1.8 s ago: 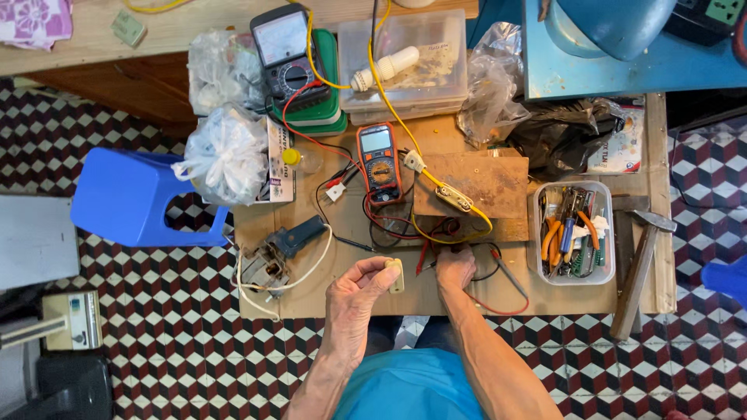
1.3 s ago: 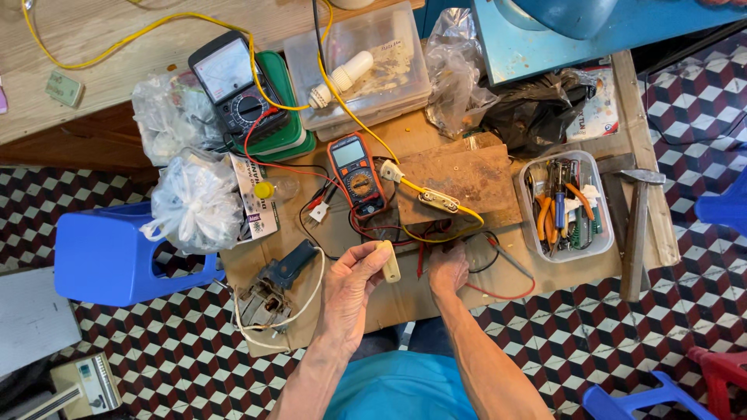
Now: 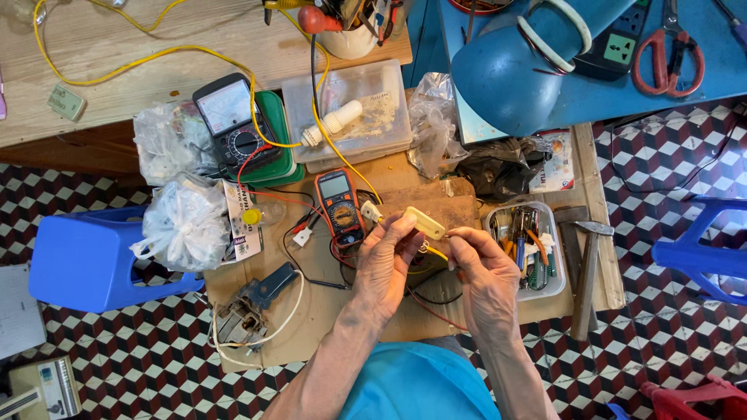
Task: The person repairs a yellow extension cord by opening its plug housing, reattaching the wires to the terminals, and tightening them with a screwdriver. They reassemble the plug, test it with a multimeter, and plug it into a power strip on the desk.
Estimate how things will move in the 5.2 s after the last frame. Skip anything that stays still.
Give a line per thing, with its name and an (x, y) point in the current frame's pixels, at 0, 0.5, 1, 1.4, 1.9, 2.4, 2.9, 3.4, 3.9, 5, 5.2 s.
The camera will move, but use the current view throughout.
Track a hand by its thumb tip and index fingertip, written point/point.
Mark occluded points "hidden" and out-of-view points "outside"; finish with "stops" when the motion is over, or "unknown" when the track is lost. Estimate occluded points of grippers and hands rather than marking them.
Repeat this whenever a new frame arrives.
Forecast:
cream plastic switch cover: (425, 223) (432, 223) (433, 231) (442, 231) (453, 240) (447, 248) (441, 247) (423, 245) (399, 235) (417, 223) (423, 222)
left hand: (405, 222)/(403, 216) (415, 224)/(413, 217) (413, 231)/(412, 223) (420, 233)/(420, 226) (423, 251)/(422, 241) (420, 258)/(415, 240) (416, 255)/(419, 235) (424, 240)/(434, 236) (402, 232)/(407, 223) (419, 220)/(424, 210) (426, 219)/(431, 208)
right hand: (459, 243)/(454, 232) (454, 241)/(453, 233) (457, 247)/(453, 235) (463, 246)/(466, 230) (477, 250)/(480, 230) (469, 258)/(477, 245) (465, 262)/(469, 248) (456, 264)/(446, 244) (448, 221)/(446, 209) (443, 221)/(441, 225) (449, 221)/(444, 224)

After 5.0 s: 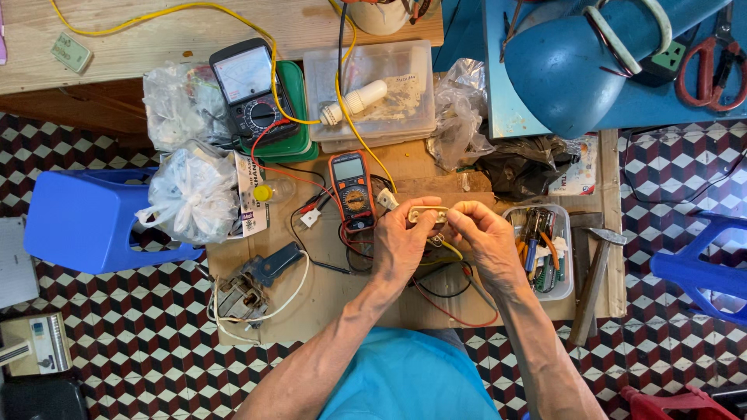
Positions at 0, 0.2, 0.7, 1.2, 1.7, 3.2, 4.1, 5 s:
cream plastic switch cover: (428, 215) (435, 214) (441, 213) (443, 212) (444, 213) (456, 213) (445, 218) (443, 220)
left hand: (432, 213)/(437, 202) (439, 212)/(445, 201) (444, 213)/(449, 204) (452, 210)/(455, 201) (451, 209)/(455, 200) (459, 215)/(463, 199) (452, 218)/(458, 207) (453, 221)/(459, 210)
right hand: (456, 215)/(453, 219) (462, 216)/(456, 219) (464, 217)/(461, 214) (463, 220)/(465, 211) (463, 223)/(474, 209) (471, 218)/(470, 215) (470, 220)/(467, 213) (466, 224)/(465, 218)

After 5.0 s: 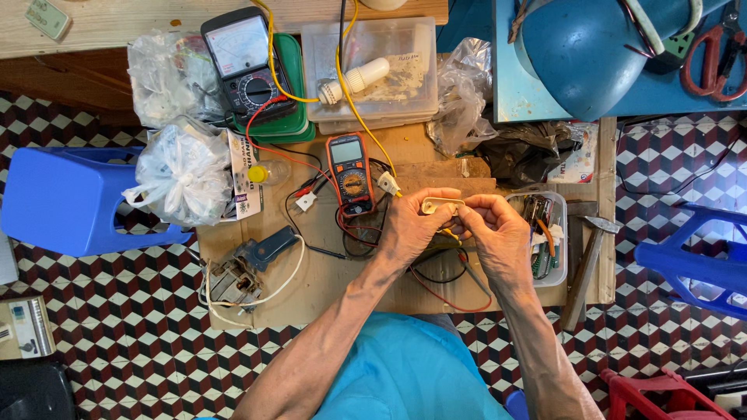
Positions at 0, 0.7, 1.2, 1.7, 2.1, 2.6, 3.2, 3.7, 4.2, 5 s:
cream plastic switch cover: (441, 205) (439, 210) (447, 212) (450, 221) (448, 233) (447, 231) (446, 239) (444, 243) (433, 251) (423, 234)
left hand: (452, 207)/(457, 196) (443, 219)/(450, 202) (449, 228)/(445, 215) (430, 224)/(434, 210) (426, 246)/(427, 227) (431, 248)/(431, 226) (438, 251)/(434, 230) (433, 251)/(431, 237) (411, 265)/(408, 256) (404, 231)/(406, 228)
right hand: (464, 210)/(463, 204) (470, 220)/(472, 203) (456, 236)/(459, 217) (454, 240)/(458, 219) (459, 241)/(466, 219) (451, 249)/(463, 228) (450, 254)/(456, 235) (451, 258)/(451, 240) (437, 271)/(454, 239) (433, 251)/(445, 230)

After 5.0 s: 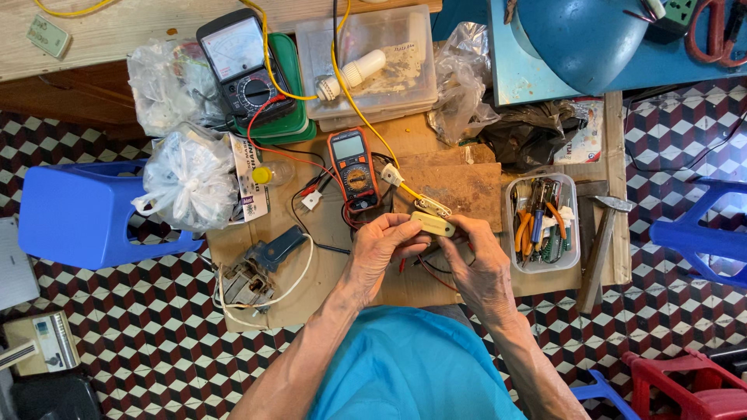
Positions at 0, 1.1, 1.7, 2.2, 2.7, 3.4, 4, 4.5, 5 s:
cream plastic switch cover: (432, 224) (438, 216) (458, 206) (449, 206) (463, 197) (459, 192) (489, 191) (497, 197) (478, 197)
yellow cord with white plug and inline switch: (433, 207) (433, 207) (433, 207) (433, 207) (433, 207) (437, 208) (454, 202) (464, 202) (468, 204)
left hand: (412, 223)/(414, 219) (403, 211)/(414, 212) (408, 211)/(406, 197) (408, 217)/(409, 211) (415, 213)/(412, 205) (430, 201)/(424, 207) (435, 198)/(440, 193) (434, 197)/(441, 189) (445, 193)/(448, 193)
right hand: (443, 241)/(453, 219) (448, 235)/(458, 215) (464, 225)/(476, 207) (457, 223)/(466, 207) (469, 215)/(474, 201) (467, 210)/(467, 195) (495, 212)/(492, 197) (504, 219)/(503, 204) (487, 218)/(485, 203)

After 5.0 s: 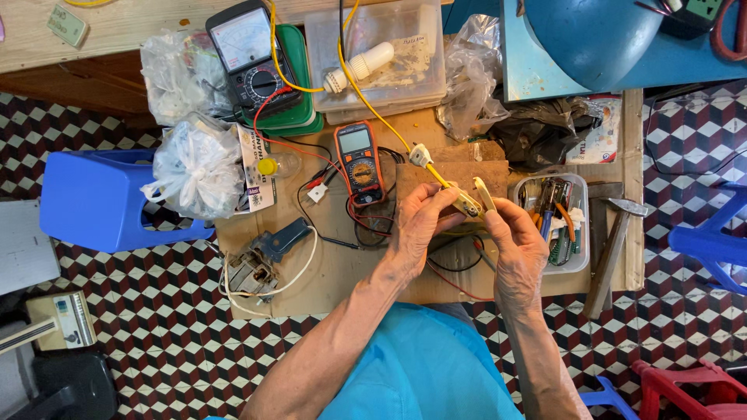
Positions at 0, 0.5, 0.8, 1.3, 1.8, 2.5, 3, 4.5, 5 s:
cream plastic switch cover: (484, 195) (487, 196) (489, 197) (483, 197) (482, 196) (474, 201) (401, 197) (414, 212) (427, 218)
yellow cord with white plug and inline switch: (463, 202) (469, 206) (470, 204) (467, 198) (465, 196) (454, 200) (399, 190) (418, 203) (427, 206)
left hand: (451, 191)/(454, 190) (461, 194)/(467, 185) (461, 197)/(471, 185) (465, 204)/(471, 184) (468, 201)/(473, 179) (479, 211)/(471, 184) (390, 195)/(401, 176) (412, 212)/(413, 190) (438, 230)/(435, 201)
right hand: (493, 217)/(491, 201) (499, 219)/(494, 201) (500, 220)/(497, 200) (492, 220)/(497, 199) (490, 219)/(497, 197) (476, 226)/(488, 202) (432, 228)/(442, 204) (436, 239)/(442, 216) (456, 215)/(450, 203)

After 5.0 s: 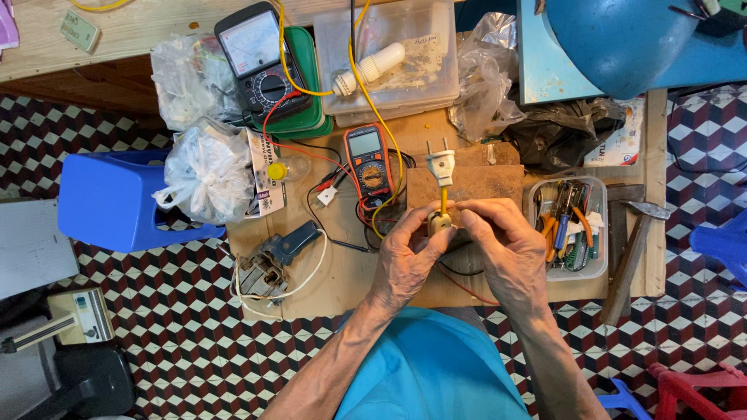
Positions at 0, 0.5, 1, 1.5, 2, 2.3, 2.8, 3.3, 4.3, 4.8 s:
cream plastic switch cover: (439, 223) (448, 233) (446, 249) (419, 266) (422, 278) (425, 277) (426, 270) (436, 259) (436, 249) (428, 236)
yellow cord with white plug and inline switch: (440, 219) (452, 227) (451, 244) (427, 262) (432, 272) (434, 272) (432, 264) (437, 253) (438, 243) (430, 229)
left hand: (450, 236)/(447, 206) (454, 247)/(454, 214) (454, 262)/(462, 252) (422, 277)/(440, 271) (426, 290)/(447, 284) (432, 291)/(448, 285) (440, 283)/(452, 265) (442, 274)/(454, 251) (432, 263)/(432, 231) (415, 234)/(418, 215)
right hand: (469, 221)/(462, 208) (475, 226)/(467, 216) (472, 230)/(467, 230) (453, 269)/(444, 247) (459, 280)/(449, 258) (465, 288)/(450, 260) (472, 260)/(483, 229) (471, 282)/(474, 244) (443, 269)/(449, 235) (461, 254)/(453, 227)

